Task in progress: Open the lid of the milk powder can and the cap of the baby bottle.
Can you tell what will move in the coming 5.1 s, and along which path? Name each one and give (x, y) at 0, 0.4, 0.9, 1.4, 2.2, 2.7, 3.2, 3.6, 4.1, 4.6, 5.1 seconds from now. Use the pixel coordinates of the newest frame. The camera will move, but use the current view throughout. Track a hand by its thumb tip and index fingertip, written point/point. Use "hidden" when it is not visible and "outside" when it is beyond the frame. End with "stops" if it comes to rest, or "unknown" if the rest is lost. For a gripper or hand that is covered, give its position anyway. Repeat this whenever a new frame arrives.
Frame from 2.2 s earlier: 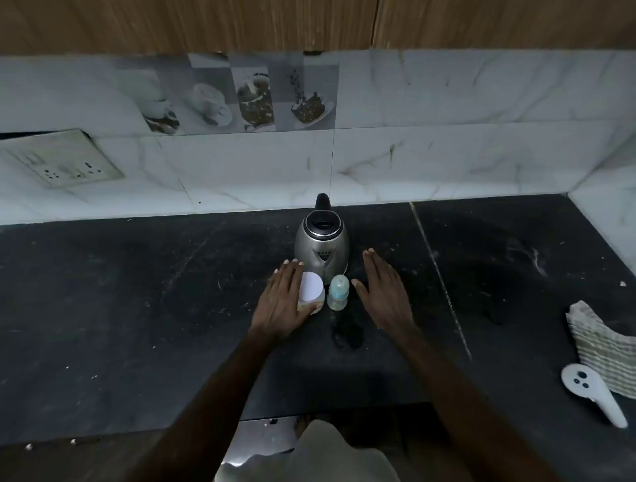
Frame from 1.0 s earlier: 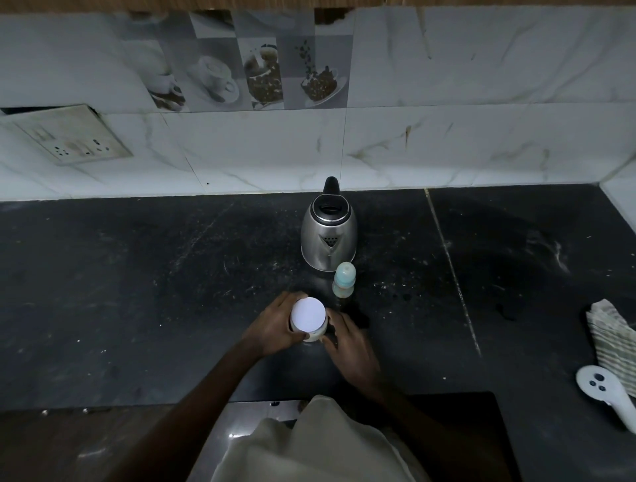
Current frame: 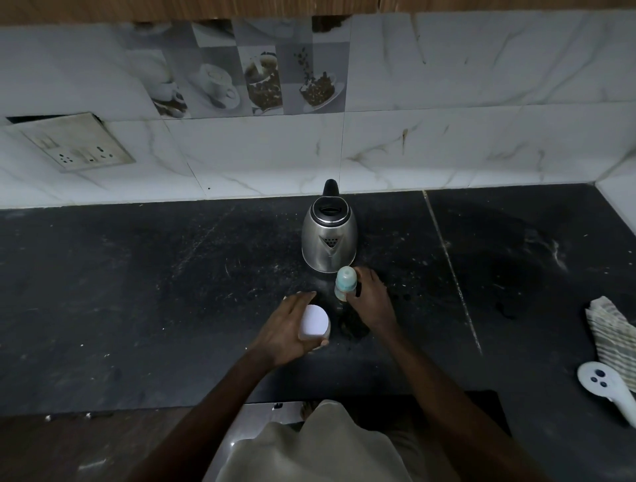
round lavender-white jar lid: (314, 321) (310, 324) (310, 324) (310, 324) (311, 328) (311, 329) (311, 328) (310, 329) (312, 330) (282, 302) (270, 337)
clear baby bottle: (344, 292) (345, 297) (365, 333) stops
clear bottle cap: (347, 275) (345, 283) (368, 322) stops
blue bottle ring with nipple: (346, 283) (345, 291) hidden hidden hidden (366, 329) stops
left hand: (326, 339)/(312, 290) (346, 304)/(340, 274) (370, 327)/(364, 310) (369, 339)/(375, 306) (309, 348)/(308, 307) (320, 347)/(312, 310) (320, 350)/(313, 306) (309, 350)/(313, 301) (314, 346)/(318, 310) (297, 314)/(277, 290) (279, 355)/(259, 340)
right hand: (350, 293)/(355, 273) (346, 296)/(350, 281) (361, 334)/(368, 320) (364, 339)/(372, 318) (331, 345)/(327, 302) (306, 357)/(328, 302) (300, 349)/(327, 307) (297, 350)/(326, 305) (297, 346)/(327, 308) (300, 357)/(328, 308) (302, 355)/(326, 304)

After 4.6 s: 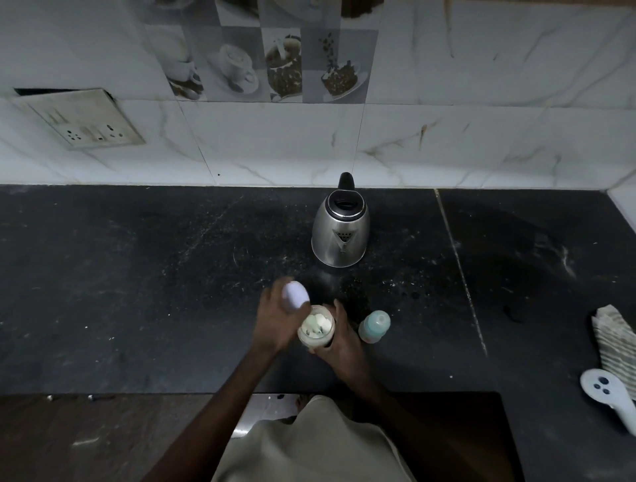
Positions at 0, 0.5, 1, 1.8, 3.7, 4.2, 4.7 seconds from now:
round lavender-white jar lid: (295, 295) (279, 328) stops
clear bottle cap: (379, 321) (379, 321) (379, 321) (375, 319) (377, 323) (409, 314) (401, 327)
left hand: (308, 307)/(289, 282) (287, 348)/(267, 331) (298, 313)/(282, 281) (378, 332)/(374, 322) unknown
right hand: (309, 350)/(338, 303) (310, 348)/(337, 299) (345, 340)/(340, 298) (370, 331)/(376, 307) (378, 324)/(371, 323) (403, 330)/(411, 305) (397, 338)/(402, 321)

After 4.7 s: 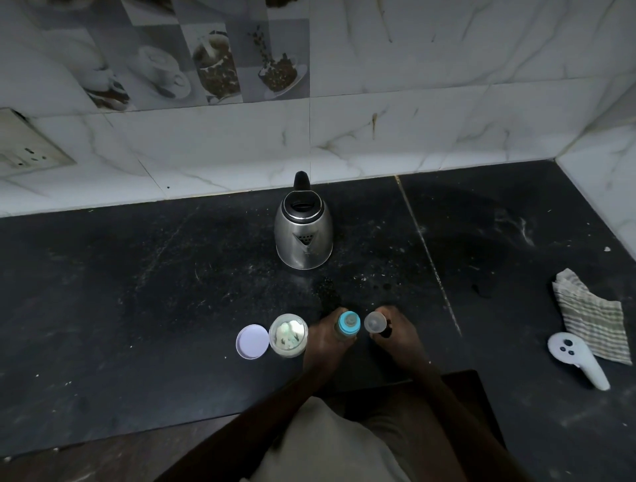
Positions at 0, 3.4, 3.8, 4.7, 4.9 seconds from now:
blue bottle ring with nipple: (349, 322) (346, 320) (342, 325) (347, 323) (365, 303)
right hand: (372, 334)/(374, 316) (346, 324)/(337, 307) (345, 329)/(338, 309) (355, 325)/(340, 311) (370, 318)/(360, 292)

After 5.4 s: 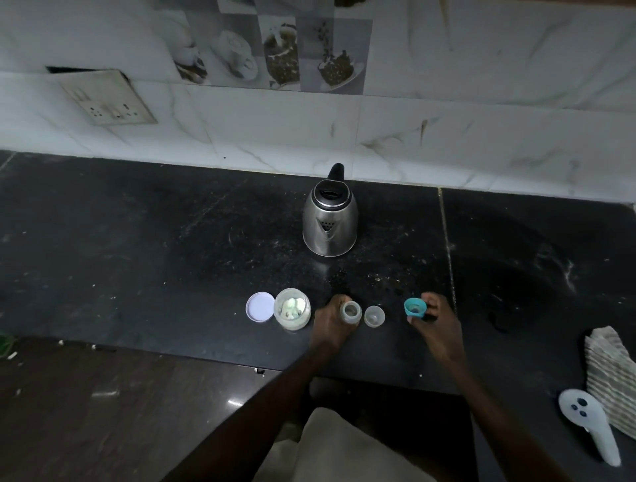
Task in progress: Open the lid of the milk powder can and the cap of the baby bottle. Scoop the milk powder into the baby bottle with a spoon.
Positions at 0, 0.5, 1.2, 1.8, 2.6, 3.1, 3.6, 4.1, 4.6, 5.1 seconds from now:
blue bottle ring with nipple: (415, 308) (409, 313) (399, 319) stops
pale green measuring spoon: (290, 308) (290, 308) (290, 308) (290, 308) hidden hidden hidden hidden (304, 313) (302, 309)
left hand: (359, 316)/(351, 306) (360, 319)/(350, 307) (361, 321)/(350, 307) (353, 327)/(338, 293) (298, 329)/(271, 291) (313, 327)/(280, 289) (310, 321)/(281, 289) (311, 322)/(288, 290) (310, 322)/(284, 290) (307, 322)/(280, 291)
right hand: (407, 321)/(420, 299) (403, 328)/(408, 307) (398, 333)/(402, 307) (406, 336)/(409, 289) (299, 308)/(290, 305) (303, 328)/(307, 319) (309, 319)/(303, 312) (310, 311)/(308, 316) (313, 311)/(309, 315) (313, 308)/(310, 309)

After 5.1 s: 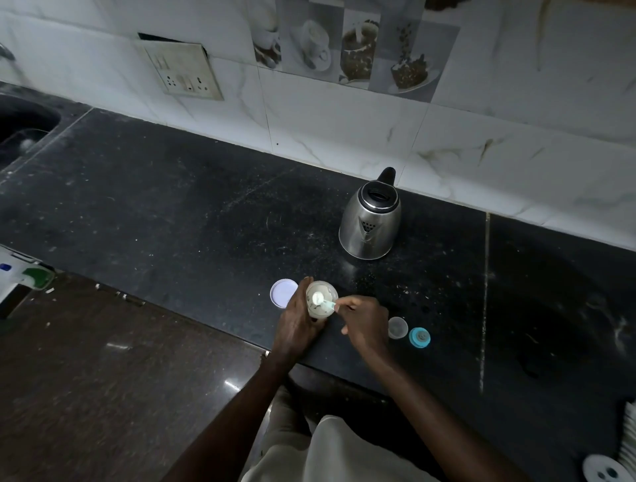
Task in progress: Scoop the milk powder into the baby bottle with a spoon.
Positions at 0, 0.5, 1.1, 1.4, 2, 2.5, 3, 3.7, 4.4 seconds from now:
pale green measuring spoon: (327, 303) (327, 300) (328, 296) (339, 290) (392, 314) (386, 317) stops
left hand: (330, 317)/(308, 280) (335, 310)/(311, 279) (333, 315)/(297, 274) (315, 315)/(310, 275) (375, 335)/(371, 295) (382, 324)/(378, 306) stops
right hand: (339, 305)/(335, 305) (342, 306)/(338, 305) (341, 303)/(337, 301) (351, 301)/(350, 297) (405, 322)/(404, 319) (399, 326)/(398, 325) (399, 344)/(396, 334) stops

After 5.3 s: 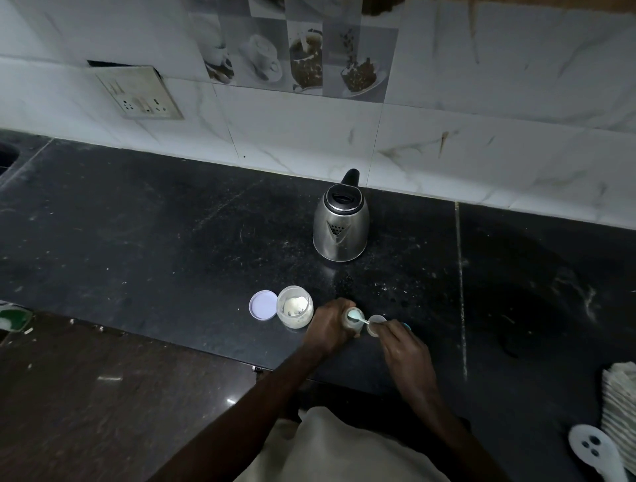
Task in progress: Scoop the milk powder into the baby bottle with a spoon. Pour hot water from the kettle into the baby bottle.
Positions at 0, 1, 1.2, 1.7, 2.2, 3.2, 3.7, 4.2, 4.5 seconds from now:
pale green measuring spoon: (360, 319) (335, 272) (308, 283) hidden hidden (296, 305) stops
left hand: (359, 328)/(353, 311) (321, 313)/(316, 284) (279, 299)/(278, 272) (274, 308)/(264, 290) (299, 316)/(298, 278) (352, 297)/(343, 262) (333, 202)/(329, 207) (342, 195)/(326, 209) (347, 206)/(339, 209)
right hand: (382, 340)/(373, 327) (349, 286)/(349, 281) (324, 288)/(321, 286) (299, 297)/(296, 298) (348, 283)/(341, 275) (360, 230)/(363, 228) (350, 176)/(352, 196) (340, 173)/(344, 187) (341, 176)/(342, 189)

